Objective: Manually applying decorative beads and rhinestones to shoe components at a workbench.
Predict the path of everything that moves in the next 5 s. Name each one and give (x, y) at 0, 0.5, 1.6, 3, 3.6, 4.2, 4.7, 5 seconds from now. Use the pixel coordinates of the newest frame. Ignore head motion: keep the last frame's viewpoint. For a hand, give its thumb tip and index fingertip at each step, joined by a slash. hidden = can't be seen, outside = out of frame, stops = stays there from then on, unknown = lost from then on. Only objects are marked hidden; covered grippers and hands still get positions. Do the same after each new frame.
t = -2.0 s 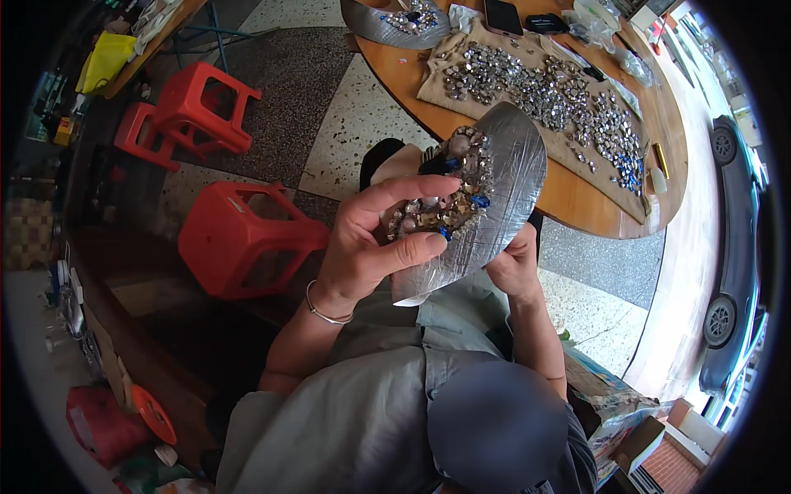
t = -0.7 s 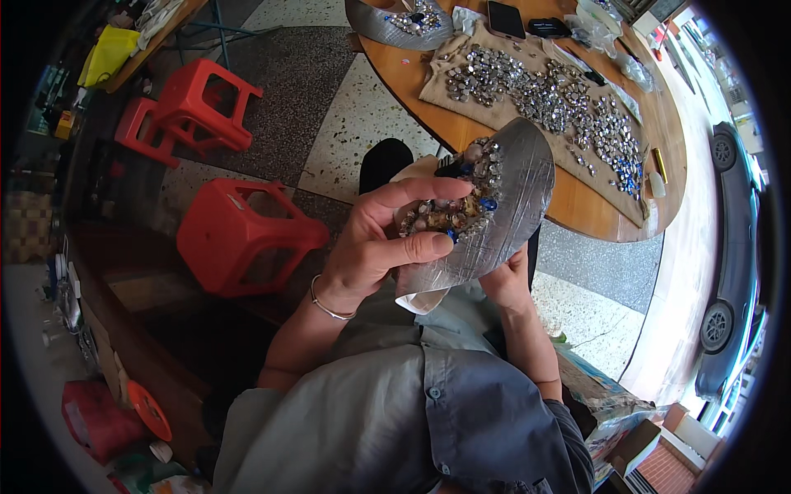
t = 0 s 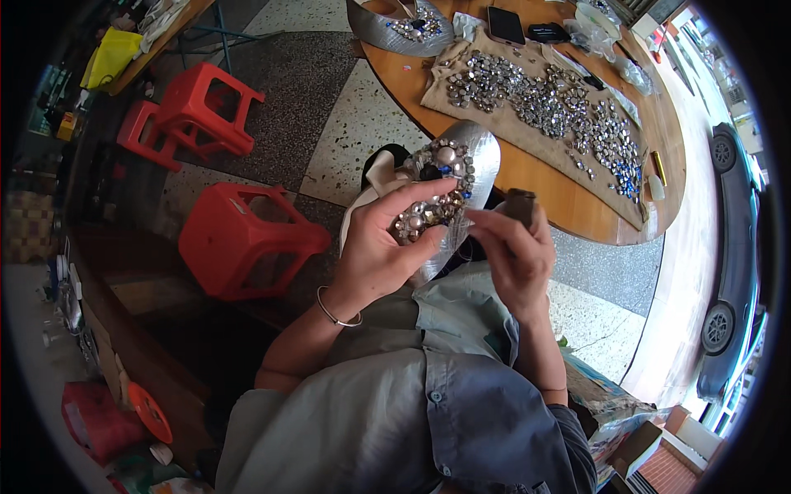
silver shoe upper with beads and rhinestones: (445, 191) (401, 194) (455, 179) (462, 198) (461, 200) (463, 200) (469, 201) (470, 207)
sewing needle with white thread: (465, 216) (655, 210) (457, 250) (451, 246) (453, 250) (455, 257) stops
left hand: (440, 231)/(449, 186) (394, 221)/(403, 185) (431, 236)/(447, 189) (423, 252)/(443, 201) (427, 256)/(443, 203) (430, 267)/(445, 217) (432, 255)/(453, 215) (427, 252)/(459, 220)
right hand: (481, 231)/(479, 216) (678, 217)/(668, 188) (483, 268)/(482, 247) (483, 269)/(474, 248) (482, 272)/(477, 251) (484, 283)/(479, 254) (490, 283)/(485, 254) (492, 285)/(485, 256)

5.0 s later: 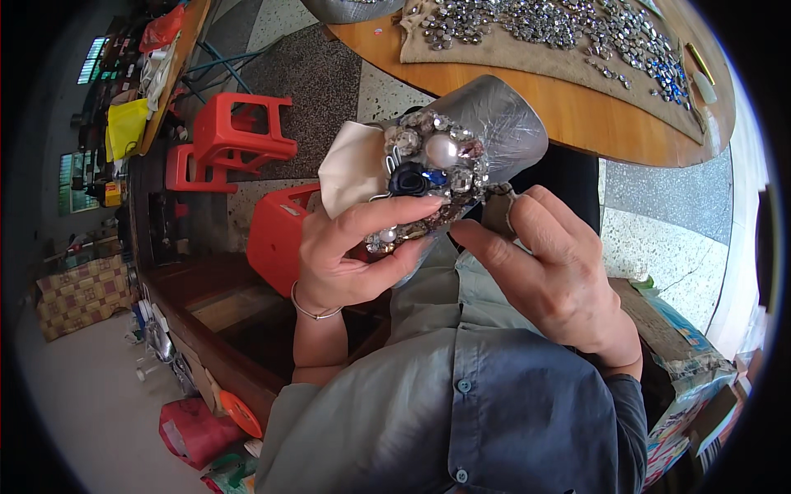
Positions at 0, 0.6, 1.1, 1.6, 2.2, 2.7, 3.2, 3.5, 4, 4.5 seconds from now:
silver shoe upper with beads and rhinestones: (445, 170) (454, 170) (442, 149) (466, 159) (481, 159) (455, 158) (448, 156) (452, 158) stops
sewing needle with white thread: (447, 230) (454, 220) (436, 201) (452, 209) (467, 214) (472, 193) (480, 185) (483, 185) (485, 187) (483, 191)
left hand: (416, 232)/(422, 195) (439, 237)/(447, 173) (432, 214)/(402, 140) (439, 229)/(415, 118) (454, 235)/(429, 130) (470, 210)/(453, 142) (477, 210)/(464, 145) (475, 216)/(461, 146) (475, 216)/(461, 147) (474, 208)/(461, 146)
right hand: (501, 257)/(476, 226) (504, 249)/(484, 219) (490, 232)/(462, 200) (504, 238)/(480, 203) (498, 228)/(487, 208) (485, 196)/(489, 189) (480, 188)/(485, 174) (503, 182)/(498, 175) (487, 199)/(492, 181) (493, 199)/(495, 172)

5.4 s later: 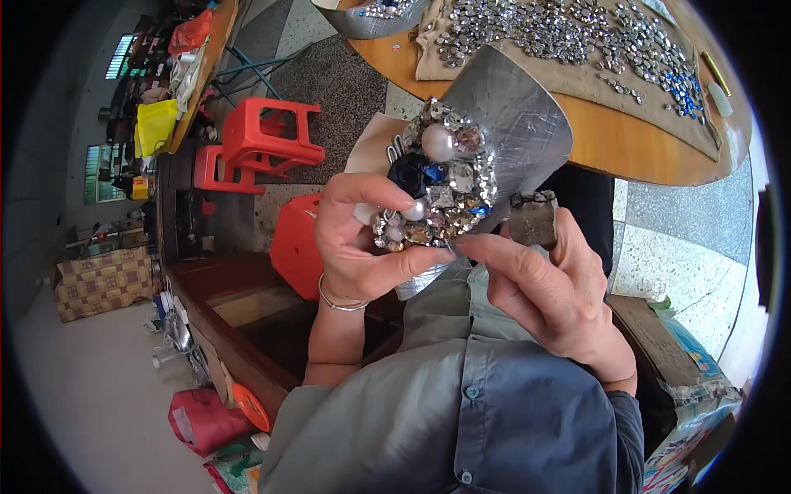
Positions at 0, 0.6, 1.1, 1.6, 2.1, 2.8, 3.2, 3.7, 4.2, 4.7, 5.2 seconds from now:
silver shoe upper with beads and rhinestones: (460, 167) (460, 171) (461, 174) (460, 173) (463, 178) (468, 185) (472, 192) (470, 193) (465, 192) (458, 197) (447, 177)
sewing needle with white thread: (451, 246) (452, 248) (454, 248) (455, 246) (454, 249) (476, 235) (487, 230) (501, 211) (498, 214) (499, 221) (481, 217)
left hand: (443, 255)/(394, 193) (445, 257)/(395, 198) (444, 262)/(399, 202) (445, 261)/(398, 200) (448, 260)/(406, 206) (462, 257)/(439, 187) (465, 266)/(457, 173) (468, 265)/(470, 165) (467, 259)/(464, 156) (455, 262)/(455, 156) (489, 254)/(470, 154)
right hand: (513, 279)/(476, 244) (512, 281)/(477, 249) (512, 276)/(478, 246) (513, 271)/(483, 246) (511, 278)/(480, 248) (514, 247)/(495, 231) (519, 231)/(505, 223) (528, 218)/(521, 207) (519, 218)/(521, 209) (519, 218)/(512, 217) (511, 234)/(492, 211)

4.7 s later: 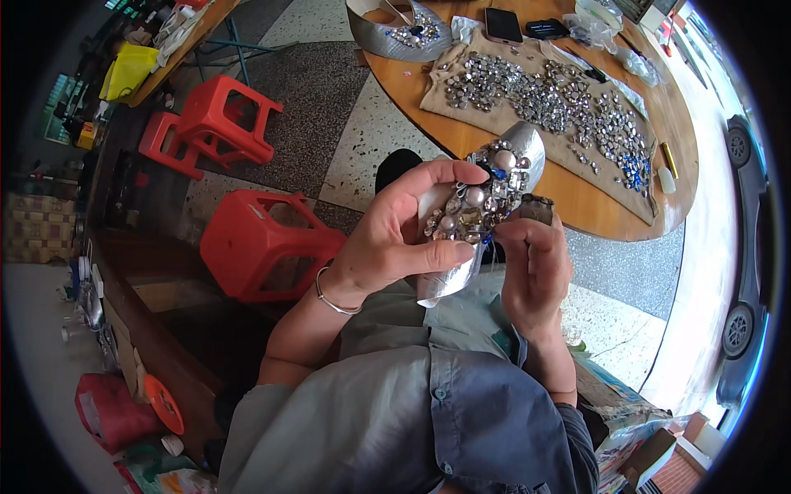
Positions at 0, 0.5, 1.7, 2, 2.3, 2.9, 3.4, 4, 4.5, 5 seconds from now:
silver shoe upper with beads and rhinestones: (480, 204) (462, 188) (476, 183) (465, 170) (453, 171) (314, 137) (310, 140) (319, 133) (306, 139) (321, 138)
sewing needle with white thread: (493, 232) (476, 228) (458, 226) (472, 215) (455, 317) hidden hidden hidden hidden hidden
left hand: (470, 254)/(479, 173) (481, 258)/(487, 175) (475, 243)/(467, 151) (447, 218)/(450, 144) (442, 195)/(435, 145) (319, 152)/(294, 141) (316, 157)/(293, 145) (322, 136)/(305, 134) (304, 136)/(291, 144) (342, 160)/(303, 147)
right hand: (507, 233)/(508, 229) (495, 247)/(492, 223) (485, 251)/(457, 237) (499, 228)/(468, 228) (474, 303)/(469, 341) (707, 382)/(703, 390) unknown

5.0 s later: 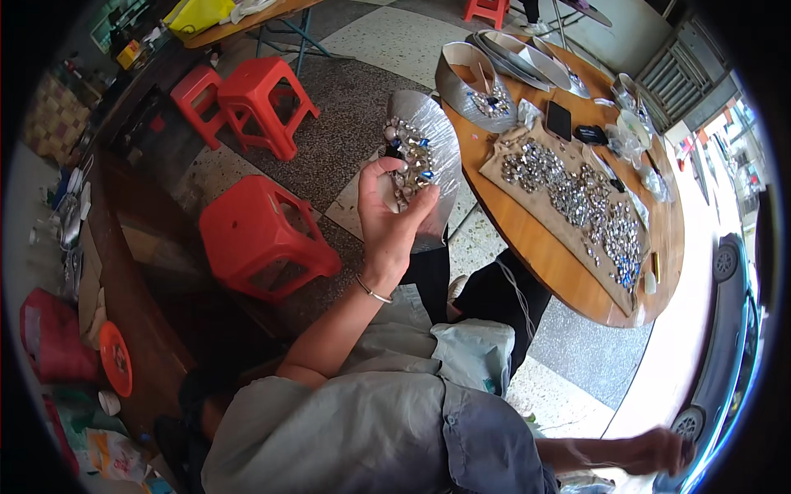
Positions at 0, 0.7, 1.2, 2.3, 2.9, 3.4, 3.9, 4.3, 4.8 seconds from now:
silver shoe upper with beads and rhinestones: (423, 163) (490, 188) (479, 191) (517, 220) (498, 204) (494, 204) (477, 201) (437, 193) (401, 229)
sewing needle with white thread: (684, 454) (497, 247) hidden (604, 275) (653, 346) (648, 353) (664, 371) (675, 376) (680, 379)
left hand: (435, 189)/(402, 163) (493, 250)/(479, 207) (490, 254)/(519, 255) (494, 263)/(488, 215) (483, 249)/(473, 202) (477, 244)/(465, 205) (465, 233)/(451, 203) (438, 212)/(413, 191) (403, 232)/(382, 215)
right hand: (679, 467)/(687, 465) (506, 259)/(508, 247) (504, 256)/(521, 233) (629, 268)/(626, 268) (667, 347)/(662, 355) (661, 357)/(657, 362) (670, 376)/(669, 380) (679, 378)/(683, 377) (688, 384)/(683, 392)

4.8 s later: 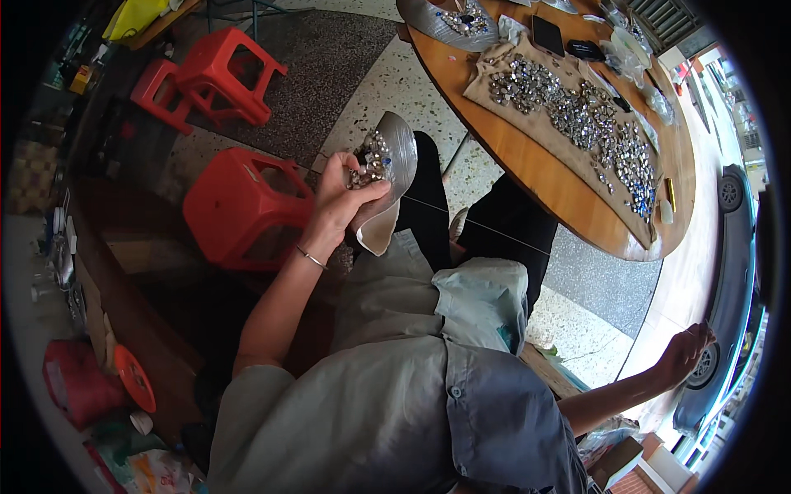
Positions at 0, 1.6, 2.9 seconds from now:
silver shoe upper with beads and rhinestones: (383, 177) (519, 268) (515, 260)
sewing needle with white thread: (704, 330) hidden (557, 296)
left hand: (385, 181)/(359, 165) (534, 290)/(532, 288) (528, 271)/(522, 269)

